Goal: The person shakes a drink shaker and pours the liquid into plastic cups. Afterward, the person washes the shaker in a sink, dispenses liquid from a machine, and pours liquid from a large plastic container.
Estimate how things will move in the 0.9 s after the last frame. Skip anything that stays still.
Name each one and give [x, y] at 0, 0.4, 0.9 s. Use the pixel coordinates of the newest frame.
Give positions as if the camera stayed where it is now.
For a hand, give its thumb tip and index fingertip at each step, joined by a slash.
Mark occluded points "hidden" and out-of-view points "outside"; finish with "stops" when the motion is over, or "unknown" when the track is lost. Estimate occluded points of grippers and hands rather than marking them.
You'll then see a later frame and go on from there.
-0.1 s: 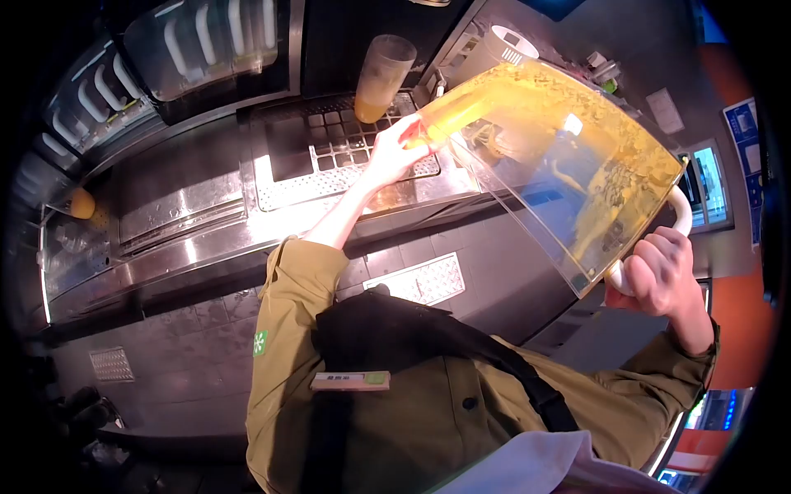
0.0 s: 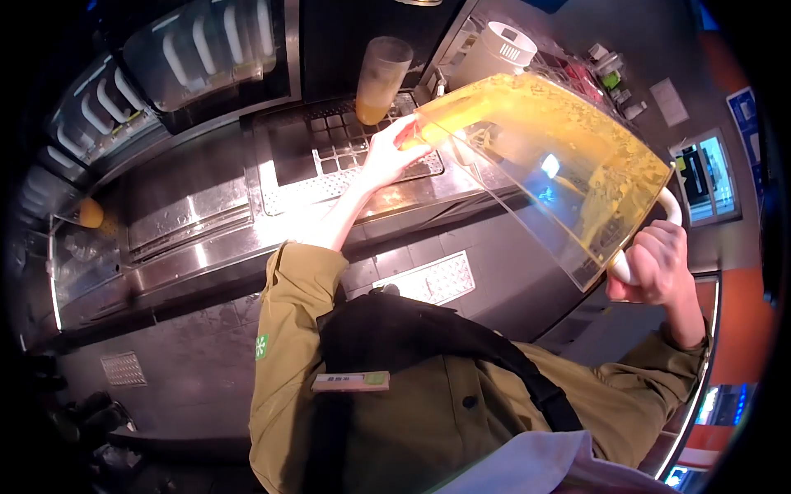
large clear plastic container with white handle: [550, 167] [528, 171] [510, 134]
small clear measuring cup of orange liquid: [413, 135] [422, 137] [388, 135]
left hand: [430, 151]/[421, 116] [418, 127]/[404, 98] [381, 121]/[353, 106]
right hand: [616, 263]/[645, 265] [599, 244]/[595, 240] [527, 191]/[522, 199]

